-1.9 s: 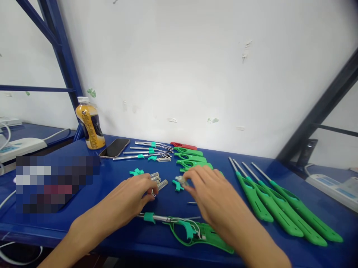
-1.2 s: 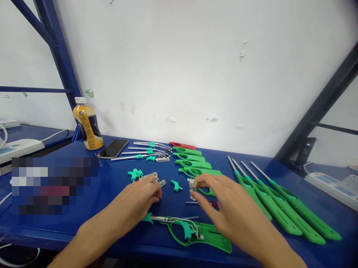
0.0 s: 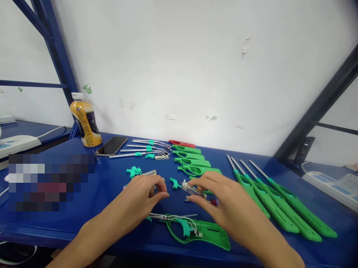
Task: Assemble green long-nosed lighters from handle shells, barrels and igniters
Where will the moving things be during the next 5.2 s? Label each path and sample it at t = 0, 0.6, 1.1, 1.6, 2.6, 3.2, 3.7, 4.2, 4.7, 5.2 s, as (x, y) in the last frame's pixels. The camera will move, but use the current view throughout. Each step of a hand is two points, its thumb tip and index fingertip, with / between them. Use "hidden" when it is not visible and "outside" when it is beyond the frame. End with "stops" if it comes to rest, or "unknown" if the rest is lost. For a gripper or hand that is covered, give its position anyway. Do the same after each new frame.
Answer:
clear lighter fuel cartridge: (192, 190) (193, 191) (192, 189) (193, 189) (189, 193) (175, 199) (177, 196) (207, 197) (214, 220) (213, 220)
green lighter body with metal barrel: (185, 228) (185, 228) (185, 228) (185, 228) (185, 228) (185, 228) (185, 228) (185, 228) (198, 226) (197, 227)
left hand: (167, 193)/(163, 197) (177, 187)/(170, 198) (176, 184)/(173, 196) (170, 182)/(173, 190) (171, 178)/(173, 186) (155, 174)/(158, 185) (159, 176)/(160, 183) (189, 209)/(197, 217) (190, 210)/(197, 222) (190, 212)/(199, 223)
right hand: (190, 197)/(187, 189) (189, 194)/(188, 193) (189, 193)/(184, 189) (189, 193)/(183, 188) (184, 197)/(181, 201) (172, 197)/(170, 206) (172, 198)/(169, 204) (205, 200)/(196, 195) (217, 221)/(207, 215) (216, 220)/(206, 214)

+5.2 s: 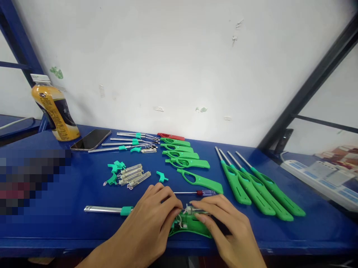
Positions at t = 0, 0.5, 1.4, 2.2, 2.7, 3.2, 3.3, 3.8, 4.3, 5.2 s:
clear lighter fuel cartridge: (197, 211) (196, 211) (196, 210) (196, 213) (196, 212) (199, 217) (200, 218) (198, 220) (197, 222) (197, 222)
left hand: (175, 205)/(183, 215) (175, 205)/(182, 216) (176, 205)/(181, 214) (177, 208)/(183, 218) (176, 206)/(182, 217) (178, 225)/(183, 216) (176, 224)/(182, 218) (175, 225)/(183, 223) (174, 226)/(183, 226) (175, 226)/(186, 226)
right hand: (201, 211)/(191, 206) (199, 211)/(191, 207) (201, 213)/(192, 206) (200, 216)/(192, 212) (199, 214)/(192, 208) (201, 215)/(194, 213) (201, 218)/(194, 215) (198, 220)/(186, 211) (195, 226)/(185, 215) (204, 214)/(201, 223)

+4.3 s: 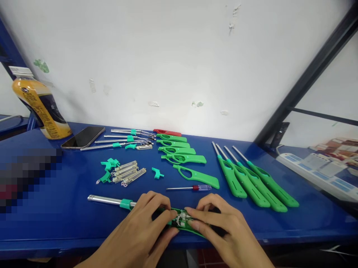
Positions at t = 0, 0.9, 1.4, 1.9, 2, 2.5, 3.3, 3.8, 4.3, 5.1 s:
left hand: (169, 221)/(178, 221) (170, 222)/(181, 222) (170, 223)/(180, 224) (169, 222)/(178, 223) (169, 220)/(179, 221) (169, 222)/(177, 222) (173, 219)/(184, 220) (169, 220)/(183, 222) (169, 223)/(179, 217) (151, 213)/(164, 204)
right hand: (190, 221)/(181, 210) (199, 209)/(196, 218) (198, 210)/(197, 219) (199, 211)/(207, 227) (199, 211)/(207, 227) (201, 211)/(197, 217) (202, 209)/(200, 220) (202, 208)/(202, 223) (216, 184)/(210, 187) (200, 178)/(197, 173)

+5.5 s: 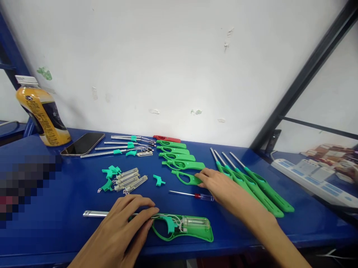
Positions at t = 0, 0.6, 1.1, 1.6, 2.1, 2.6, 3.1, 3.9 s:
green handle half shell: (194, 180) (197, 187) (181, 223) (191, 212) (179, 226) stops
left hand: (149, 220)/(161, 209) (136, 215)/(149, 200) (138, 220)/(152, 206) (141, 220)/(158, 211) (143, 222)/(156, 204) (136, 220)/(157, 211) (135, 218)/(157, 212) (137, 219)/(158, 214)
right hand: (207, 183)/(195, 182) (226, 194)/(197, 184) (199, 223)/(181, 214) (226, 225)/(194, 210) (201, 233)/(182, 219) (206, 226)/(181, 216) (204, 230)/(179, 217) (190, 241)/(176, 217)

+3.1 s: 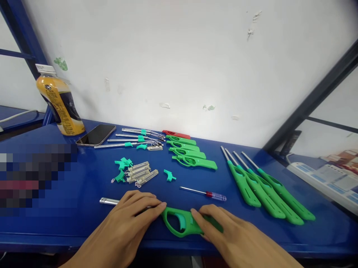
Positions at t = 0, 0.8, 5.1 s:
green lighter body with metal barrel: (181, 221) (181, 222) (179, 254)
green handle half shell: (189, 221) (189, 222) (192, 252)
left hand: (148, 210)/(170, 206) (150, 211)/(171, 208) (159, 254)/(178, 223)
right hand: (217, 229)/(191, 213) (202, 238)/(188, 213) unknown

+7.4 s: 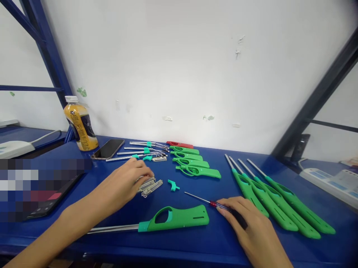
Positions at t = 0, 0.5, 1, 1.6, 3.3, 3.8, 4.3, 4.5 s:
small screwdriver with red and purple handle: (210, 203) (211, 202) (212, 202) (211, 202) hidden hidden (255, 219) (259, 213)
tiny metal screw: hidden hidden hidden hidden (198, 198) (199, 198) (205, 214) (211, 211)
left hand: (148, 176)/(151, 179) (158, 178)/(160, 170) (159, 181)/(160, 173) (162, 178)/(163, 170) (201, 194)/(198, 200) (204, 194)/(199, 201) (205, 210)/(209, 198) (204, 207)/(219, 189)

